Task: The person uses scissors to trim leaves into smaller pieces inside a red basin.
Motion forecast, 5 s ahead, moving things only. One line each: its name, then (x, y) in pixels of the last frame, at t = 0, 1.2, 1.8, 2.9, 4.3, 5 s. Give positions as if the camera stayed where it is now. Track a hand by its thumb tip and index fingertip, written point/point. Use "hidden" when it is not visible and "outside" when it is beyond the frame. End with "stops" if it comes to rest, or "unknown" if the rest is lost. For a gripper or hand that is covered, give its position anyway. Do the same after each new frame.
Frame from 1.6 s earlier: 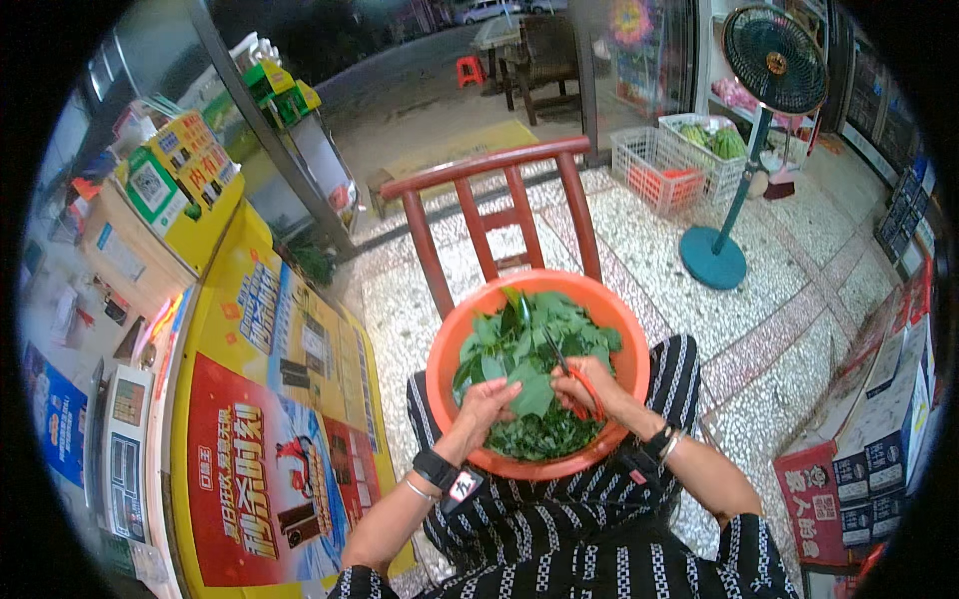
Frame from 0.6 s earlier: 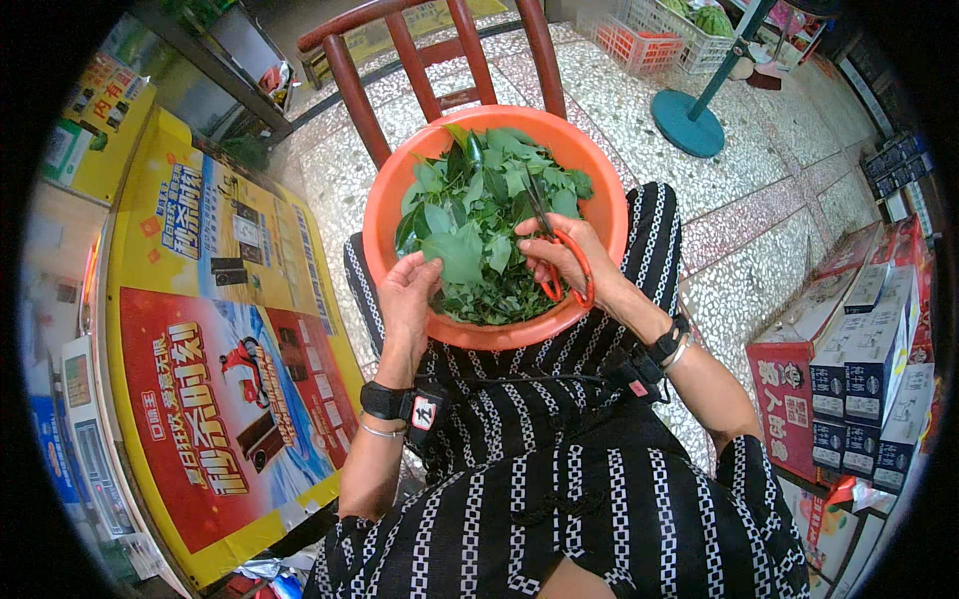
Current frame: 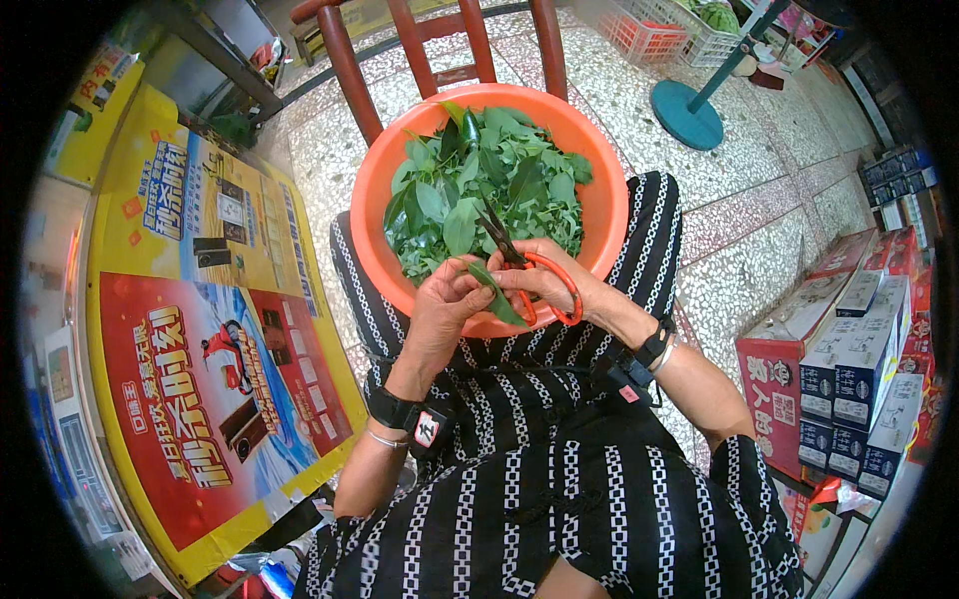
orange-handled scissors: (514, 258) (541, 272) (543, 283) (542, 303) stops
broad green leaf: (494, 294) (471, 278) (479, 275) (490, 287) (497, 290) (503, 285)
left hand: (486, 286)/(491, 269) (471, 274)/(474, 267) (477, 275)/(474, 270) (483, 280)/(477, 269) (487, 287)/(486, 281) (490, 291)/(491, 282)
right hand: (493, 278)/(498, 284) (507, 281)/(545, 284) (513, 296)/(544, 295) (512, 317)/(556, 318) (522, 330)/(557, 307) (517, 325)/(555, 309)

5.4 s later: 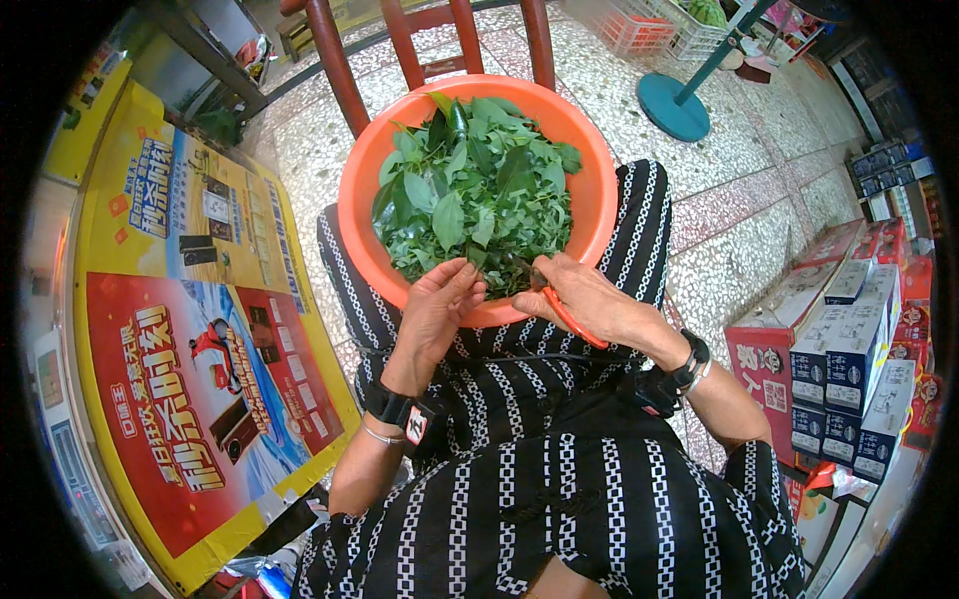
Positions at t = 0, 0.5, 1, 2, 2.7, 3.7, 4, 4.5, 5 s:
orange-handled scissors: (542, 285) (538, 282) (545, 282) (542, 237) (541, 271) (558, 251) (546, 288) stops
small green leaf: hidden hidden hidden (496, 254) (514, 287) (476, 272) (501, 283) (499, 278) (490, 269)
left hand: (467, 267)/(468, 262) (477, 270)/(478, 262) (487, 259)/(479, 250) (477, 263)/(478, 245) (502, 277)/(524, 294) (471, 268)/(478, 275) (493, 281)/(497, 286) (489, 277)/(493, 279) (483, 265)/(486, 265)
right hand: (515, 302)/(548, 293) (513, 297)/(550, 302) (518, 288)/(558, 307) (511, 251)/(527, 261) (521, 289)/(525, 292) (534, 262)/(555, 275) (516, 305)/(556, 296) (523, 309)/(558, 296) (526, 314)/(556, 297)

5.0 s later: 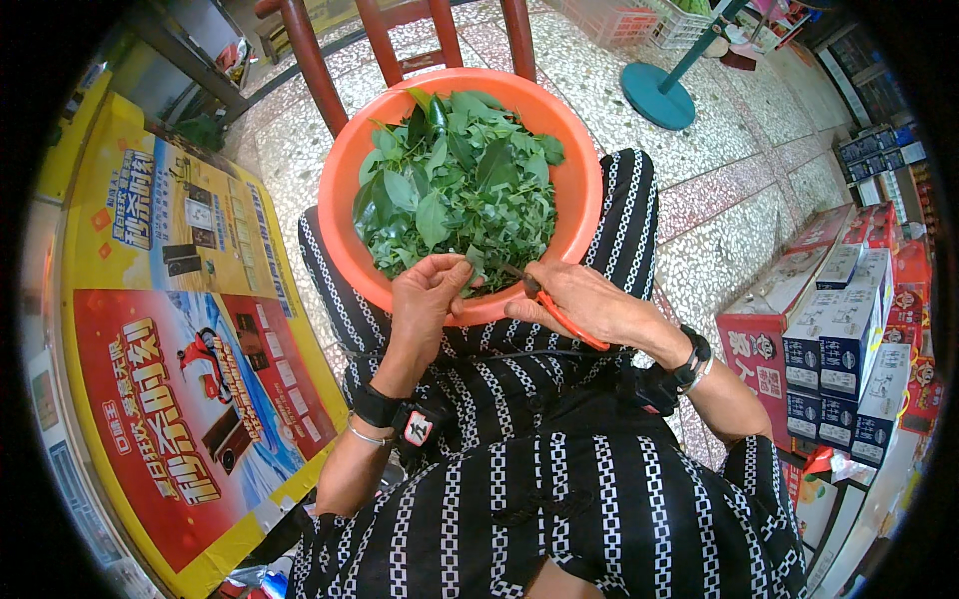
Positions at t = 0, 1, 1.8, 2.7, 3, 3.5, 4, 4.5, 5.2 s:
orange-handled scissors: (536, 289) (539, 275) (534, 291) (559, 260) (578, 254) (587, 247) (569, 231) (541, 214) (537, 232)
large dark green leaf: (460, 153) (460, 153) (460, 153) (460, 153) (476, 159) (501, 169) (467, 227) (490, 246) (493, 277)
left hand: (465, 263)/(469, 262) (466, 269)/(467, 264) (474, 268)/(475, 262) (487, 241)/(486, 237) (507, 204)/(506, 189) (488, 174)/(486, 171) (452, 181)/(465, 181) (476, 199)/(508, 199) (494, 257)/(502, 255)
right hand: (511, 311)/(542, 293) (507, 289)/(543, 290) (508, 309)/(545, 292) (531, 270)/(566, 284) (557, 263)/(577, 274) (572, 248)/(586, 273) (536, 238)/(548, 246) (511, 227)/(513, 223) (509, 244)/(512, 245)

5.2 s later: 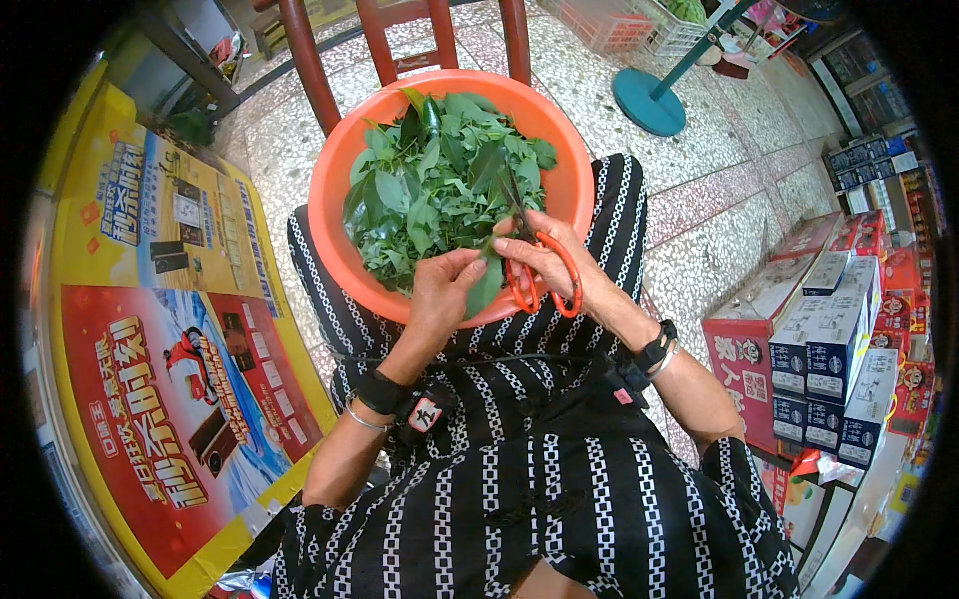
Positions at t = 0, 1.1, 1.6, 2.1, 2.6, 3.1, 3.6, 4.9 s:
orange-handled scissors: (529, 237) (538, 270) (533, 285) (535, 278) (534, 277) (530, 266) (533, 247) (523, 282)
large dark green leaf: (484, 280) (477, 283) (464, 283) (469, 280) (470, 276) (474, 286) (495, 290) (476, 277)
left hand: (485, 261)/(493, 259) (469, 270)/(472, 266) (458, 258)/(462, 262) (463, 259)/(467, 262) (461, 260)/(467, 255) (470, 270)/(473, 265) (486, 279)/(490, 278) (463, 266)/(469, 269)
right hand: (501, 248)/(503, 249) (505, 276)/(546, 293) (505, 304)/(533, 285) (506, 297)/(539, 286) (500, 295)/(530, 281) (502, 276)/(531, 284) (505, 256)/(519, 267) (493, 295)/(532, 296)

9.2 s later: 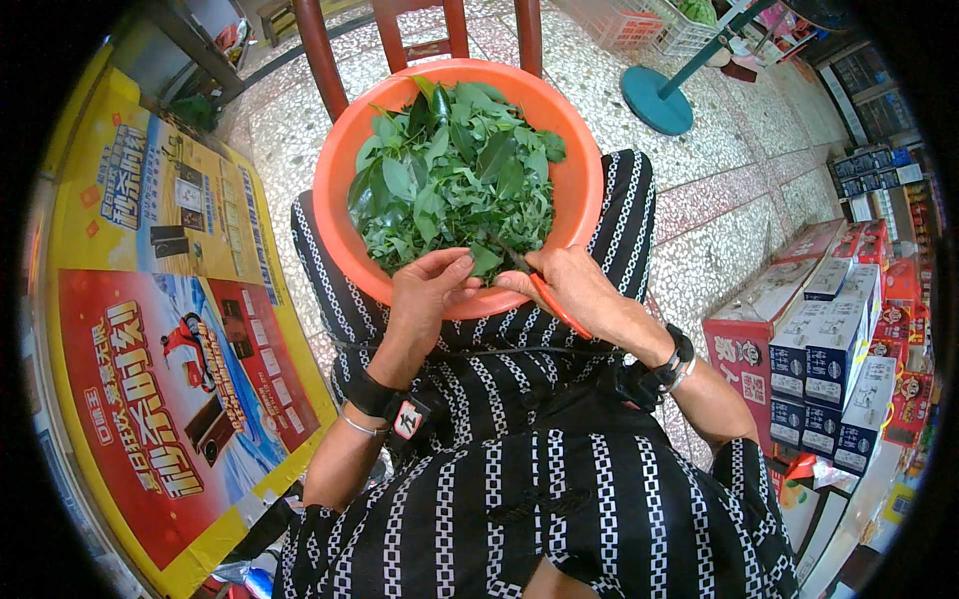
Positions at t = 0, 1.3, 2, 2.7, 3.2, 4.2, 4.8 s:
orange-handled scissors: (530, 273) (530, 265) (530, 258) (535, 207) (516, 223) (502, 217) (507, 217)
pale green oval leaf: (427, 211) (427, 211) (427, 211) (411, 211) (488, 234) (472, 219) (474, 225)
left hand: (466, 259)/(467, 253) (462, 256)/(458, 241) (445, 233)/(435, 219) (409, 225)/(393, 233) (477, 246)/(477, 235) (471, 225)/(469, 218) (471, 226)/(463, 209)
right hand: (498, 281)/(535, 286) (502, 277)/(536, 283) (499, 273)/(545, 280) (513, 213)/(544, 233) (494, 241)/(507, 251) (474, 226)/(485, 240) (482, 225)/(508, 246)

